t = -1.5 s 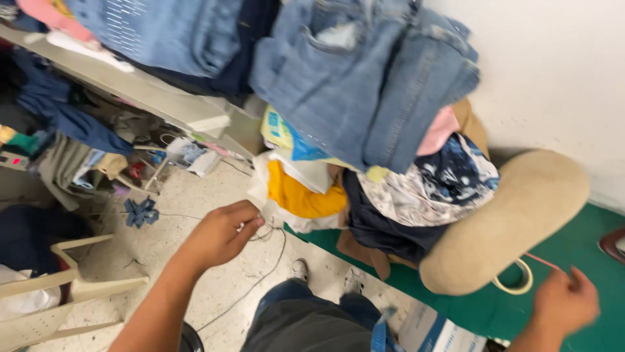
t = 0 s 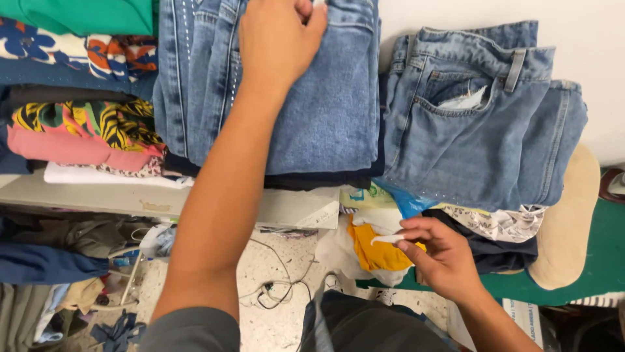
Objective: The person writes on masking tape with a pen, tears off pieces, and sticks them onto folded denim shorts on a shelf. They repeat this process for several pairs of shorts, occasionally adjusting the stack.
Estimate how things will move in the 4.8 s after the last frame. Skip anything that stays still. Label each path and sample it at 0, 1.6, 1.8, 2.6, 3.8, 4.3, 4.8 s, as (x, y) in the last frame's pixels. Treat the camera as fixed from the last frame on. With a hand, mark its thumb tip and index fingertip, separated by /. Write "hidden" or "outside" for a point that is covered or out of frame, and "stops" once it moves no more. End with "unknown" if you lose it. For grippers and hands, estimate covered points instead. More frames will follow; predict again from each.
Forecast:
strip of masking tape: (388, 239) (296, 138) (288, 155) (274, 166) (282, 162) hidden hidden
right hand: (399, 242)/(404, 218) (309, 146)/(315, 133) (302, 167)/(308, 156) (285, 169)/(294, 157) (289, 192)/(309, 131) (266, 170)/(253, 153) (557, 254)/(548, 242)

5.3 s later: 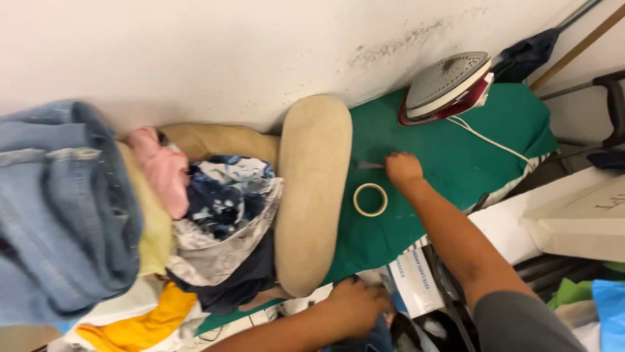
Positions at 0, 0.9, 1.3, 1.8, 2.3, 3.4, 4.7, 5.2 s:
roll of masking tape: (370, 199) outside outside outside outside outside outside outside
red pen with black cap: (374, 165) outside outside outside outside outside outside outside
left hand: (375, 306)/(387, 291) outside outside outside outside outside outside outside
right hand: (394, 170)/(389, 166) outside outside outside outside outside outside outside

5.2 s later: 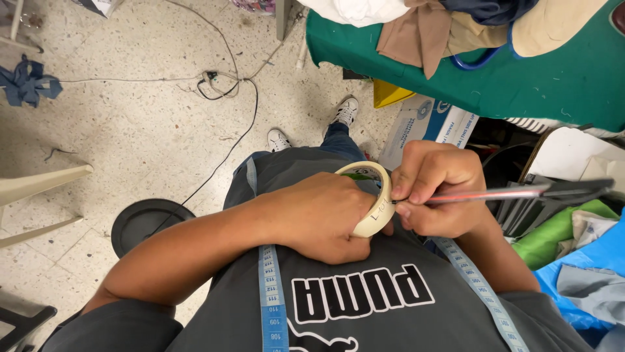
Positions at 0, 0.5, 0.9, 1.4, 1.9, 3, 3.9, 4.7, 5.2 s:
roll of masking tape: (367, 198) (397, 133) (400, 83) (396, 68) (380, 67) (459, 83) (460, 92) (448, 86) (429, 63)
red pen with black cap: (500, 195) (464, 172) (437, 159) (427, 161) (405, 160) (480, 204) (463, 213) (461, 200) (474, 164)
left hand: (371, 248)/(353, 233) (385, 190)/(378, 144) (366, 97)/(364, 80) (364, 97)/(351, 81) (348, 89)/(339, 81) (420, 146)/(414, 126) (404, 137)/(401, 106) (393, 101)/(401, 81) (375, 75)/(383, 53)
right hand: (396, 209)/(417, 200) (390, 186)/(414, 151) (366, 131)/(400, 134) (359, 115)/(378, 118) (349, 99)/(364, 107) (404, 144)/(451, 174) (391, 144)/(433, 178) (387, 141)/(424, 164) (390, 109)/(424, 107)

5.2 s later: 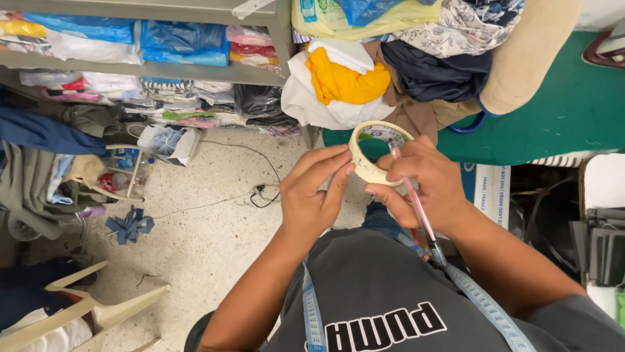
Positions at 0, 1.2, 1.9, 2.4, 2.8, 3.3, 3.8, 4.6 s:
roll of masking tape: (382, 153) (511, 119) (548, 84) hidden hidden hidden hidden hidden
red pen with black cap: (418, 205) (511, 166) (560, 87) (563, 84) (566, 82) stops
strip of masking tape: hidden (495, 142) (525, 62) (434, 71) (271, 21) outside outside outside
left hand: (350, 167)/(351, 155) (488, 147)/(478, 152) (525, 72)/(515, 76) (426, 76)/(417, 85) (265, 26)/(252, 34) outside outside outside
right hand: (370, 184)/(390, 178) (487, 139)/(506, 138) (556, 89)/(567, 82) unknown

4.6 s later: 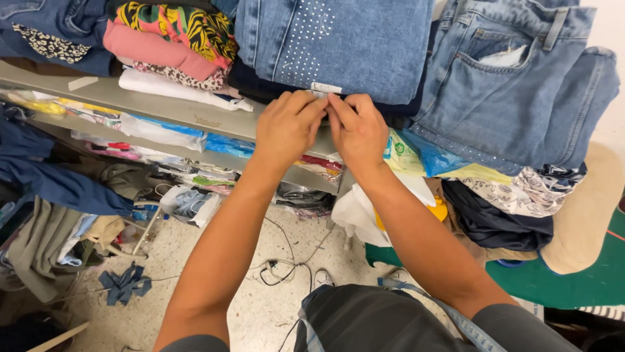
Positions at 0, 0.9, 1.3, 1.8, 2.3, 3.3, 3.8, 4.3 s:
left hand: (313, 104)/(312, 98) (325, 256)/(325, 254) (426, 210)/(427, 205) (603, 52)/(569, 7) (492, 61)/(479, 42) (442, 79)/(437, 57) (444, 79)/(438, 56) (481, 66)/(478, 54)
right hand: (332, 105)/(332, 100) (441, 293)/(432, 283) (464, 238)/(454, 221) (524, 240)/(517, 227) (589, 128)/(585, 120) (560, 28)/(546, 8) (505, 78)/(489, 31) (508, 78)/(478, 56)

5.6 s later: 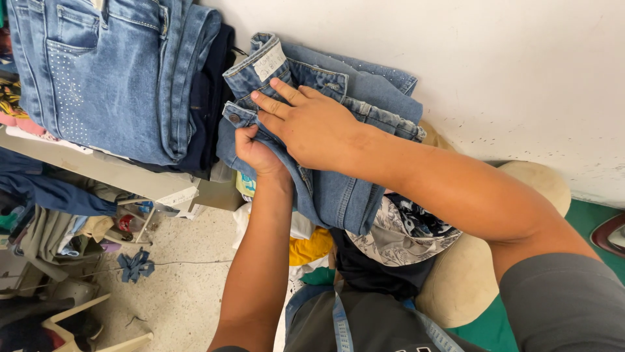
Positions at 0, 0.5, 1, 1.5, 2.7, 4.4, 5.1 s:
red pen with black cap: (561, 270) (561, 270) (561, 270) (561, 270) (561, 270) (557, 251) (521, 275)
folded denim shorts with white pocket lining: (320, 139) (320, 139) (325, 137) (342, 129) (378, 124) (303, 134) (303, 134)
left hand: (251, 121)/(258, 116) (232, 101)/(255, 92) (260, 69)/(259, 75) (263, 80)/(258, 84) (273, 101)/(276, 77) unknown
right hand: (292, 139)/(264, 114) (292, 136)/(264, 111) (299, 137)/(276, 117) (296, 139)/(278, 126) (248, 149)/(247, 136) (559, 267)/(568, 255) (509, 275)/(521, 268)

